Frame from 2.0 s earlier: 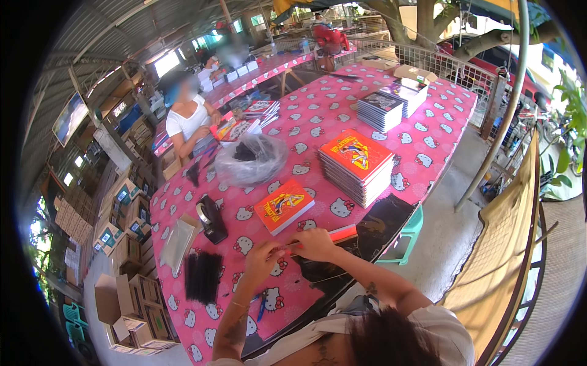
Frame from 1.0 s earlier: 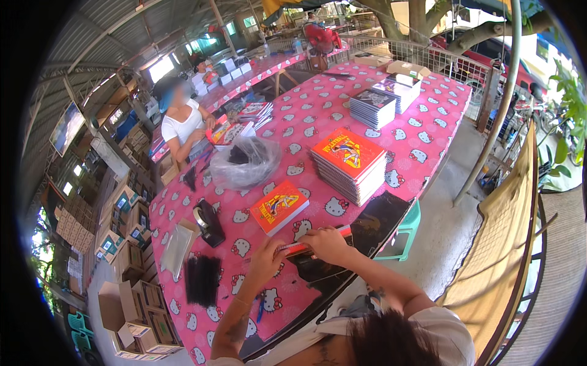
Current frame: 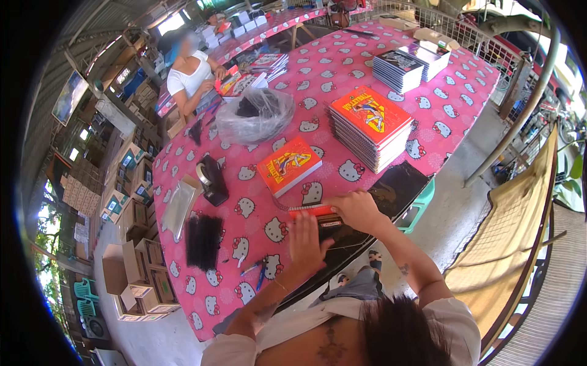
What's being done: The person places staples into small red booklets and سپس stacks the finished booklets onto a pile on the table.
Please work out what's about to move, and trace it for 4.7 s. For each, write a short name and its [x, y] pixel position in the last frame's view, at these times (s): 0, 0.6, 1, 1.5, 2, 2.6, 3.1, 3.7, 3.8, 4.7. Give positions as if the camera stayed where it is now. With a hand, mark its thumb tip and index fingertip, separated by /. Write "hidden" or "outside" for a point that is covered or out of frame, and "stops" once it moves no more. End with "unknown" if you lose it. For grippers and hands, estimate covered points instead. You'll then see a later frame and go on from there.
red volleyball notebook: [326, 211] [332, 206] [336, 205] [328, 205] [323, 208] [317, 208] [315, 209] [317, 210] [318, 209] [384, 74]
black spiral coil: [303, 209] [309, 204] [316, 202] [315, 200] [314, 204] [316, 202] [314, 205] [316, 205] [317, 204] [410, 68]
left hand: [331, 235]/[312, 210] [336, 211]/[319, 185] [340, 212]/[325, 187] [341, 208]/[319, 182] [348, 207]/[329, 180] [359, 210]/[342, 182] [351, 209]/[342, 189] [348, 204]/[345, 202] [350, 204]/[346, 202] [374, 46]/[373, 22]
right hand: [334, 210]/[327, 203] [336, 205]/[330, 197] [349, 207]/[346, 197] [339, 210]/[340, 199] [344, 211]/[338, 201] [348, 213]/[343, 204] [351, 209]/[349, 199] [359, 202]/[354, 198] [359, 203]/[354, 198] [400, 108]/[390, 89]

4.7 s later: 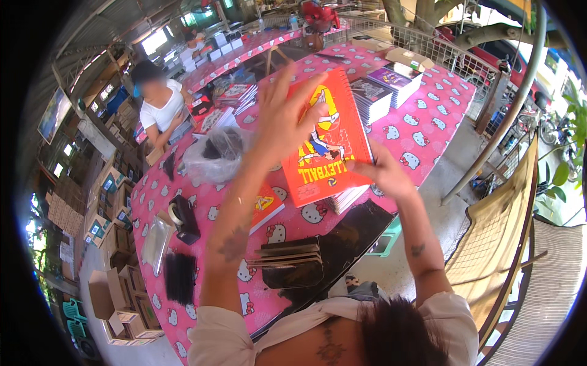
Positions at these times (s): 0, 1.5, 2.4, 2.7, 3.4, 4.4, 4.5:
red volleyball notebook: [323, 137] [328, 155] stops
red volleyball notebook: [264, 205] [254, 204] [281, 254] [290, 251] [293, 250] [287, 252] [287, 251]
black spiral coil: hidden hidden hidden hidden [218, 262] [237, 267] [238, 266]
left hand: [317, 100]/[315, 71] [248, 215]/[249, 205] [254, 263]/[249, 255] [193, 273]/[186, 271] [228, 261]/[227, 259] [251, 260]/[251, 259] [250, 258]/[251, 258]
right hand: [347, 164]/[340, 140] [295, 222]/[296, 199] [297, 257]/[305, 236] [306, 255]/[310, 236] [263, 258]/[261, 253] [258, 255]/[259, 252] [258, 255]/[259, 252]

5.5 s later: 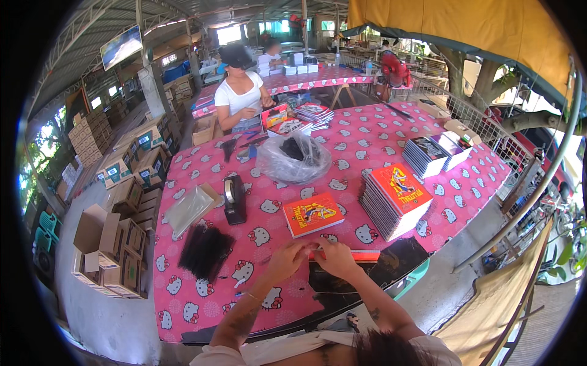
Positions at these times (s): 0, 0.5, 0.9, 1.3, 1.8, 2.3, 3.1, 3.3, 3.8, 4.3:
black spiral coil: [286, 253] [292, 249] [291, 248] [294, 250] [291, 247] [292, 246] [300, 246] [311, 253] [309, 246] [329, 240]
left hand: [308, 251]/[305, 242] [313, 253]/[312, 244] [309, 254]/[309, 243] [313, 253]/[313, 239] [310, 252]/[309, 245] [308, 251]/[310, 245] [328, 272]/[314, 250] [333, 283]/[323, 259] [342, 272]/[333, 245] [352, 264]/[342, 238]
right hand: [316, 253]/[319, 247] [321, 253]/[320, 248] [322, 252]/[320, 248] [320, 254]/[318, 247] [319, 252]/[320, 246] [319, 256]/[319, 247] [335, 255]/[332, 251] [345, 263]/[341, 253] [351, 257]/[346, 250] [354, 256]/[351, 238]

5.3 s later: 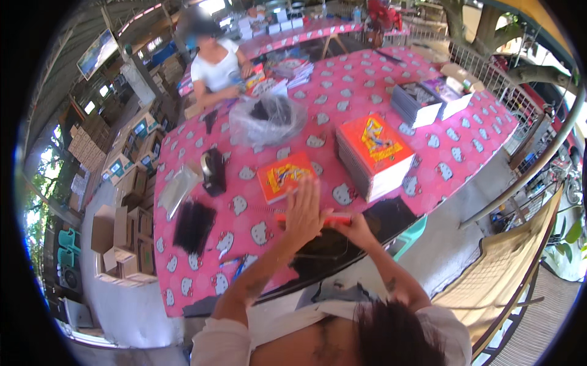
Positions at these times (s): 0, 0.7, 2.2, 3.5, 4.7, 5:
red volleyball notebook: [318, 220] [308, 221] [376, 118] [375, 141] stops
red volleyball notebook: [286, 177] [286, 177] [286, 177] [343, 214] [327, 218] [325, 217]
black spiral coil: [307, 213] [302, 213] [395, 151] hidden hidden hidden
left hand: [333, 219]/[318, 191] [346, 241]/[336, 211] [357, 151]/[369, 144] [308, 205]/[315, 197] [240, 225]/[236, 214] [228, 229]/[226, 228]
right hand: [331, 225]/[330, 218] [334, 227]/[331, 218] [408, 161]/[413, 144] [347, 227]/[350, 217] [292, 225]/[288, 218] [289, 222]/[287, 219]

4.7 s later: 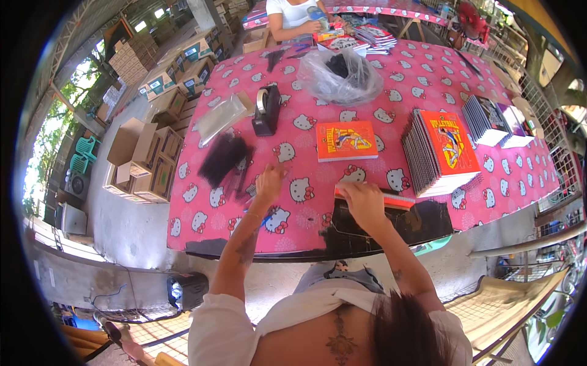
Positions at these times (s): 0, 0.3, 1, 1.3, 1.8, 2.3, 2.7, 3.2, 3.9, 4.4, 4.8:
black spiral coil: [267, 179] [260, 177] [270, 183] [308, 191] [311, 190] [313, 185] [313, 182] [312, 181] [315, 181] [308, 181] [313, 180]
left hand: [280, 173]/[280, 161] [265, 174]/[264, 172] [285, 173]/[290, 180] [328, 188]/[325, 185] [333, 191]/[331, 189] [336, 187]/[334, 181] [334, 188]/[334, 182] [333, 189]/[334, 185] [334, 185]/[335, 180] [326, 185]/[329, 182] [335, 186]/[335, 179]

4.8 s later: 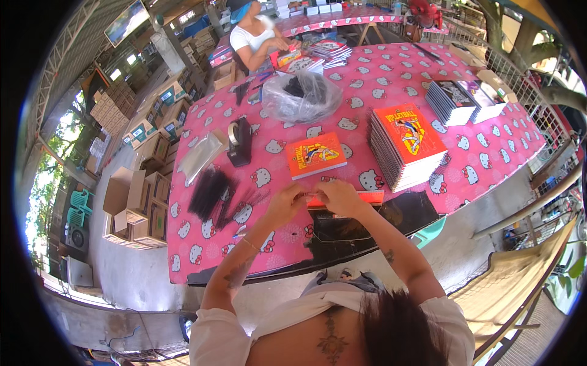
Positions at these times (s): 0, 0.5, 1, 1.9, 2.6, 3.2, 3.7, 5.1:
blue-handled pliers: [240, 238] [240, 238] [240, 238] [240, 238] [240, 238] [240, 238] [240, 238] [290, 237]
left hand: [308, 198]/[307, 191] [305, 195]/[306, 194] [309, 197]/[306, 192] [303, 205]/[299, 197] [308, 205]/[306, 196] [321, 204]/[311, 185] [315, 202]/[313, 193] [279, 231]/[294, 230]
right hand: [319, 195]/[316, 191] [319, 195]/[316, 191] [319, 196]/[317, 192] [310, 200]/[310, 196] [322, 204]/[321, 197] [335, 205]/[330, 196] [335, 202]/[330, 196] [315, 204]/[318, 199]

